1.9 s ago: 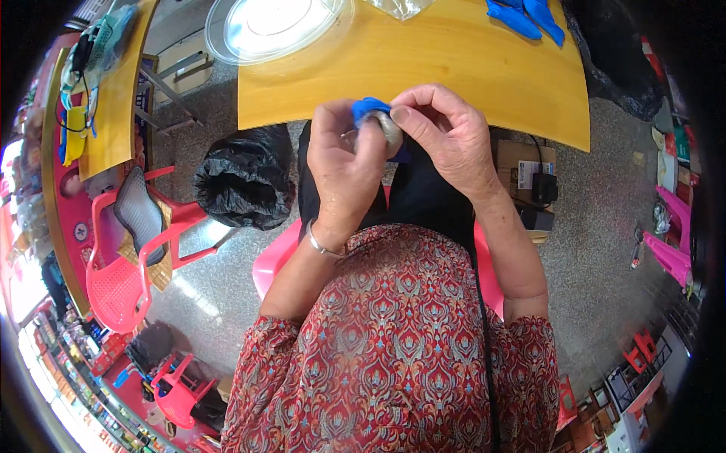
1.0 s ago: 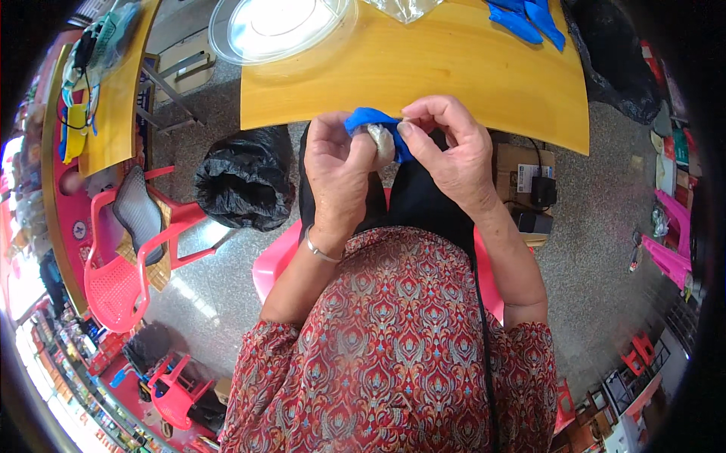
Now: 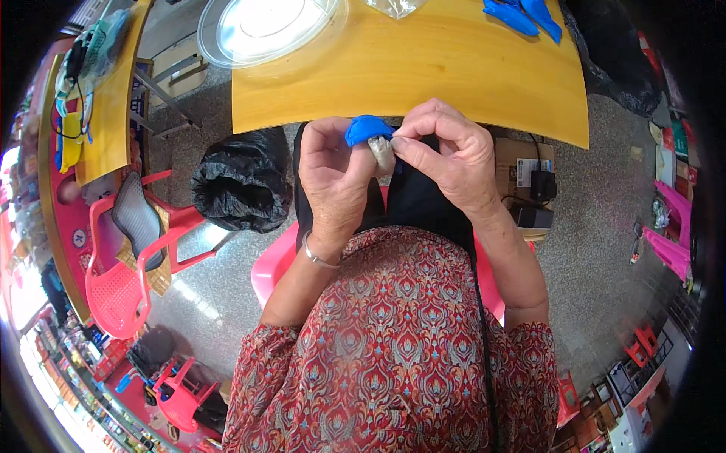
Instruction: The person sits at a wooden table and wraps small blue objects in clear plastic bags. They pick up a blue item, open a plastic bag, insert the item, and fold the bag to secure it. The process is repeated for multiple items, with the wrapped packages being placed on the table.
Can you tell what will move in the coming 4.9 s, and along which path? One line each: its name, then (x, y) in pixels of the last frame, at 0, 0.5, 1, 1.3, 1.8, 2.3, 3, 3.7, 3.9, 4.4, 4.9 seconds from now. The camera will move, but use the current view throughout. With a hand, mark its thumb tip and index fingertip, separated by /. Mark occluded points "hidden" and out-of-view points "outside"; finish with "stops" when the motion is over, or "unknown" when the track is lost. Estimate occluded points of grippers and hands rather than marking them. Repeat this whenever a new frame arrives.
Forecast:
blue rubber toy shell: (369, 127) (371, 125) (358, 126) (354, 127) (356, 118) (350, 109) (338, 121) (338, 123) (343, 125) (346, 117) (365, 130)
clear plastic pouch of beige filling: (382, 154) (386, 149) (373, 153) (373, 154) (378, 143) (370, 139) (370, 145) (371, 146) (378, 144) (387, 124) (401, 128)
left hand: (367, 139)/(350, 125) (372, 136)/(355, 116) (369, 143)/(344, 120) (368, 136)/(339, 124) (366, 120)/(348, 119) (341, 118)/(348, 115) (316, 124)/(332, 112) (316, 129)/(334, 113) (322, 127)/(333, 99) (354, 142)/(357, 103) (378, 145)/(382, 119)
right hand: (400, 145)/(404, 140) (402, 145)/(407, 142) (389, 143)/(393, 139) (386, 142)/(390, 140) (380, 157)/(389, 120) (380, 152)/(378, 115) (380, 156)/(357, 127) (356, 169)/(357, 134) (357, 166)/(352, 132) (384, 137)/(355, 114) (384, 143)/(380, 118)

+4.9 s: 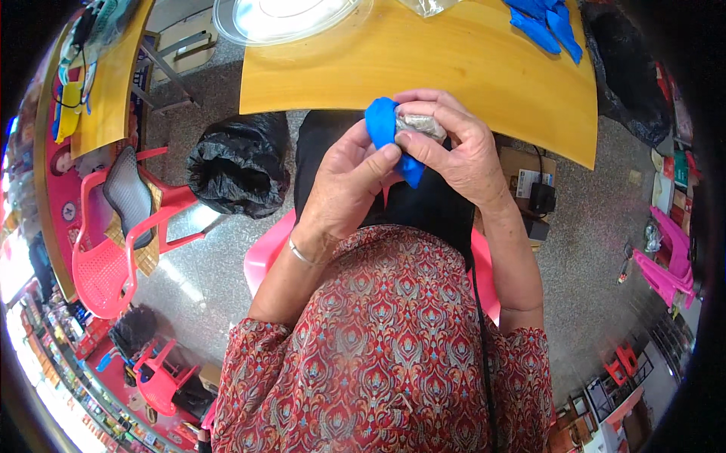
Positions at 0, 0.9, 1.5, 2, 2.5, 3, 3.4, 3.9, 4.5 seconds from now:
blue rubber toy shell: (383, 125) (391, 99) (385, 84) (376, 93) (362, 95) (358, 73) (324, 80) (339, 91) (363, 97)
clear plastic pouch of beige filling: (421, 127) (422, 95) (411, 85) (396, 88) (386, 88) (397, 80) (370, 97) (369, 128) (392, 110)
left hand: (396, 141)/(402, 116) (387, 112)/(385, 101) (384, 112)/(378, 98) (369, 116)/(368, 104) (352, 114)/(349, 105) (357, 100)/(336, 61) (331, 93)/(333, 72) (314, 103)/(341, 72) (375, 124)/(379, 92)
right hand: (402, 139)/(400, 114) (412, 100)/(417, 70) (402, 96)/(409, 61) (391, 96)/(393, 81) (377, 93)/(378, 76) (372, 78)/(375, 74) (365, 123)/(367, 80) (375, 148)/(363, 119) (402, 125)/(385, 96)

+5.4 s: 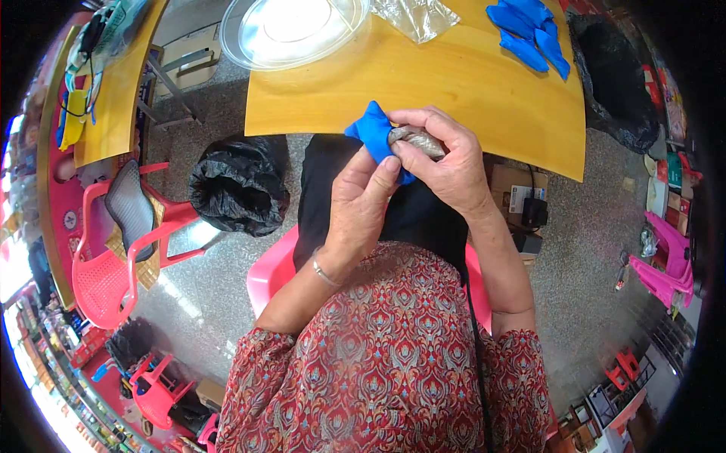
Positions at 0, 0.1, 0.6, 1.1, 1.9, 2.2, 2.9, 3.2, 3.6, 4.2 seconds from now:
blue rubber toy shell: (373, 131) (371, 134) (374, 127) (346, 136) (354, 150) (355, 150) (343, 145) (352, 145) (354, 145) (370, 147)
clear plastic pouch of beige filling: (417, 142) (414, 143) (415, 142) (385, 154) (384, 163) (399, 174) (379, 170) (377, 174) (372, 174) (369, 166)
left hand: (392, 160)/(397, 134) (391, 159)/(393, 137) (363, 128)/(379, 100) (340, 137)/(345, 95) (365, 171)/(373, 107) (356, 167)/(378, 109) (368, 171)/(365, 119) (368, 173)/(363, 127) (358, 165)/(368, 125) (378, 175)/(371, 137)
right hand: (397, 147)/(396, 120) (395, 148)/(396, 126) (396, 144)/(400, 118) (374, 192)/(376, 161) (393, 189)/(380, 164) (389, 189)/(393, 153) (393, 193)/(384, 143) (403, 174)/(405, 142) (390, 184)/(397, 177) (395, 186)/(401, 171)

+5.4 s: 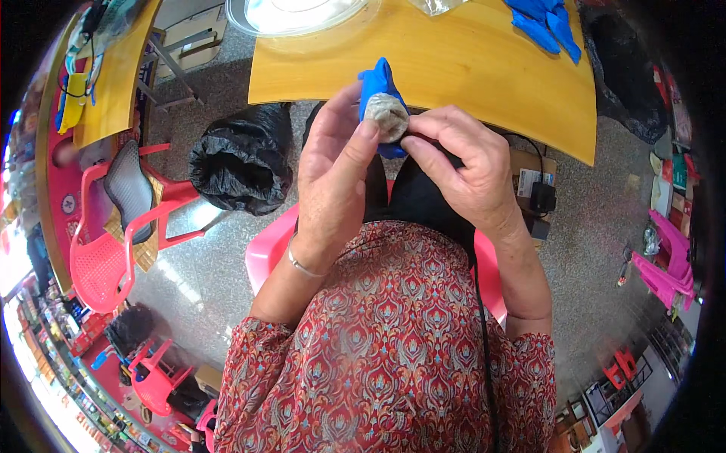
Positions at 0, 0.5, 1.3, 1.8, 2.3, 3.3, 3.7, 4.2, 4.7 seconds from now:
blue rubber toy shell: (380, 88) (387, 99) (401, 88) (405, 86) (410, 84) (413, 80) (407, 81) (402, 84) (404, 77)
clear plastic pouch of beige filling: (387, 118) (398, 128) (412, 111) (427, 103) stops
left hand: (383, 124)/(360, 84) (404, 145)/(363, 95) (378, 111)/(375, 110) (390, 104)/(394, 105) (393, 110)/(381, 98) (403, 109)/(397, 109) (403, 115)/(396, 115) (399, 121)/(394, 120) (394, 110)/(387, 104)
right hand: (406, 147)/(414, 129) (411, 127)/(401, 96) (405, 109)/(415, 74) (407, 104)/(415, 69) (415, 98)/(420, 75) (417, 98)/(424, 75) (412, 99)/(420, 75) stops

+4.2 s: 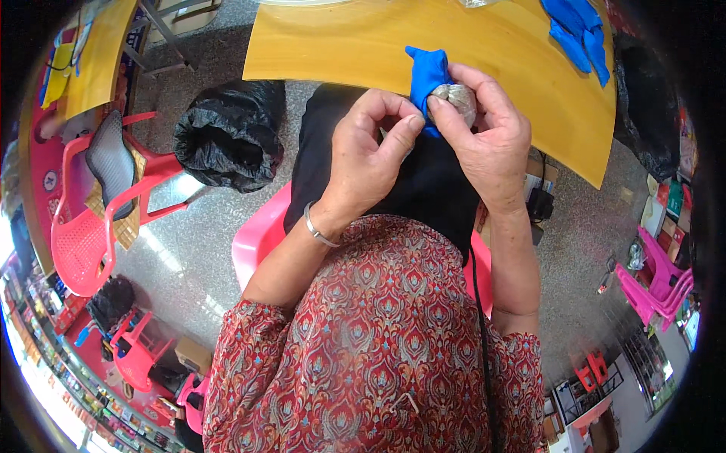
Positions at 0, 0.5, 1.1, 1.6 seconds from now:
left hand: (419, 120)/(413, 117) (416, 107)/(409, 100) (408, 94)/(411, 97) (399, 104)/(401, 107)

